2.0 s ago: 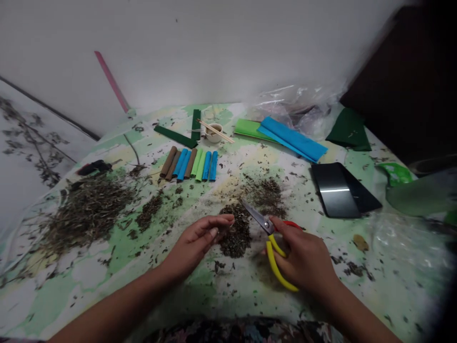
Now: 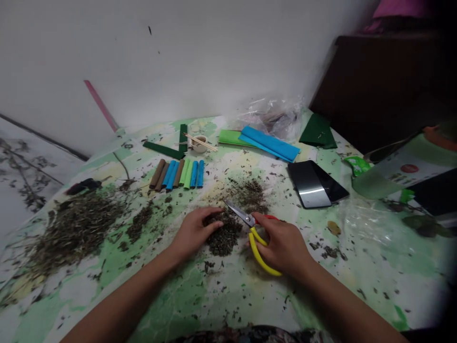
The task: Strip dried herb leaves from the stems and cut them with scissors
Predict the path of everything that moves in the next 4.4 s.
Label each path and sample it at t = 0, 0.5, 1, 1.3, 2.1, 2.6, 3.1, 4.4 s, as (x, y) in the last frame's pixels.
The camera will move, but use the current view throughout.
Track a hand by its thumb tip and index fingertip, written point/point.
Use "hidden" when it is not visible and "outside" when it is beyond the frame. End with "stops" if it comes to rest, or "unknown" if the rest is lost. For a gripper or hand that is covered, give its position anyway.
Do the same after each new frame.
scissors with red and yellow handles: (256, 228) (245, 239) (244, 244) (244, 244) (245, 242) (245, 246) stops
left hand: (224, 222)/(224, 214) (211, 228)/(207, 223) (215, 234)/(210, 228) (214, 232)/(208, 228) (213, 234)/(210, 229) (213, 233)/(208, 229) (212, 230)/(208, 227) (212, 235)/(207, 226)
right hand: (251, 240)/(252, 216) (244, 255)/(240, 222) (245, 261)/(239, 231) (247, 260)/(241, 232) (245, 260)/(239, 229) (243, 266)/(239, 234) (245, 261)/(241, 235) (245, 266)/(239, 236)

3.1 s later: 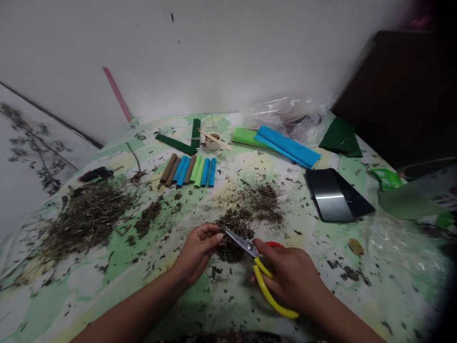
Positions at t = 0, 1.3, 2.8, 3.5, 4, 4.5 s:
scissors with red and yellow handles: (259, 258) (259, 259) (268, 261) (302, 225) (310, 228) (310, 228)
clump of chopped dried herb leaves: (233, 234) (233, 235) (233, 247) (237, 237) (233, 236) (233, 234)
left hand: (224, 237)/(219, 231) (224, 242)/(218, 231) (221, 244)/(232, 232) (230, 235)/(237, 221) (220, 245)/(222, 214) (211, 227)/(221, 215)
right hand: (256, 273)/(253, 243) (255, 279)/(250, 244) (270, 266)/(260, 233) (300, 225)/(304, 210) (261, 251)/(263, 223) (268, 228)/(260, 214)

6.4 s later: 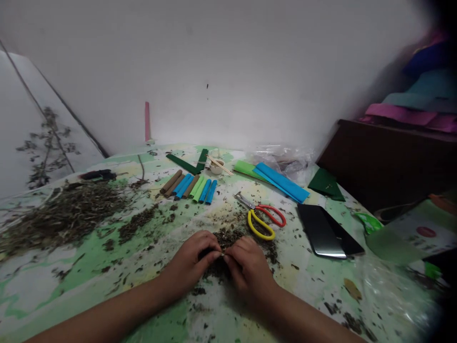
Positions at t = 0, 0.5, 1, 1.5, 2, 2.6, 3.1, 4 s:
left hand: (218, 251)/(219, 256) (220, 258)/(222, 252) (218, 257)/(217, 265) (212, 252)/(212, 258) (216, 261)/(215, 266) (214, 252)/(214, 257) (217, 263)/(218, 269) (158, 218)/(158, 219)
right hand: (226, 257)/(224, 264) (229, 257)/(228, 264) (229, 260)/(227, 268) (219, 270)/(223, 273) (219, 262)/(223, 266) (224, 256)/(227, 264) (222, 259)/(221, 268) (229, 257)/(227, 262)

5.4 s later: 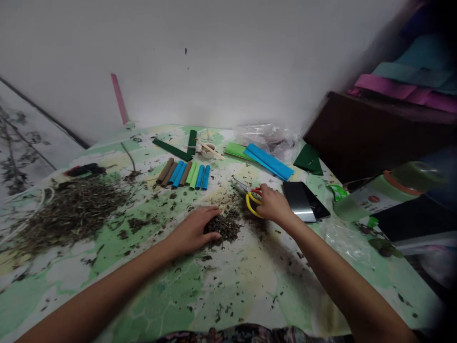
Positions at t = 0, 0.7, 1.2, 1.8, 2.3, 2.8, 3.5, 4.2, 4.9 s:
scissors with red and yellow handles: (252, 195) (253, 260) (237, 255) (235, 258) (237, 255) (235, 256) (234, 258) (233, 261) (236, 262)
left hand: (220, 235)/(223, 213) (214, 227)/(216, 223) (213, 231)/(215, 228) (213, 230)/(213, 225) (211, 227)/(212, 224) (217, 235)/(216, 226) (211, 225)/(209, 225) (212, 228)/(211, 228) (213, 229)/(209, 224)
right hand: (262, 205)/(261, 192) (263, 259)/(255, 282) (242, 250)/(239, 287) (237, 255)/(226, 262) (243, 248)/(228, 270) (236, 249)/(224, 259) unknown

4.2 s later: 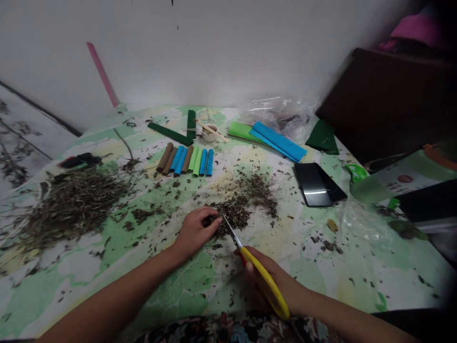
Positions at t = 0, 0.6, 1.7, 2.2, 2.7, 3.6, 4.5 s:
scissors with red and yellow handles: (246, 254) (251, 255) hidden (258, 241) (262, 243) (270, 246) (272, 247)
clump of chopped dried herb leaves: (229, 217) (229, 217) (223, 219) (223, 219) (223, 219) (225, 216) (240, 208)
left hand: (220, 218)/(219, 217) (221, 219)/(217, 213) (195, 220)/(200, 207) (194, 237)/(193, 213) (174, 192)/(165, 181) (214, 234)/(200, 204) (237, 212)/(240, 206)

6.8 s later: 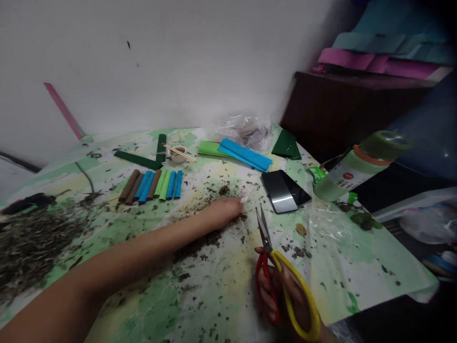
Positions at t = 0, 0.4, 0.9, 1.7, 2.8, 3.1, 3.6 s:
scissors with red and yellow handles: (271, 257) (266, 259) (237, 255) hidden (213, 273) (217, 272) (236, 266)
left hand: (235, 211)/(237, 213) (215, 192)/(218, 191) (189, 241)/(191, 224) (196, 234)/(197, 232) (189, 238)/(189, 238) (187, 238)/(189, 237) (202, 211)/(205, 209)
right hand: (279, 268)/(256, 256) (271, 270)/(252, 255) (238, 286)/(237, 239) unknown

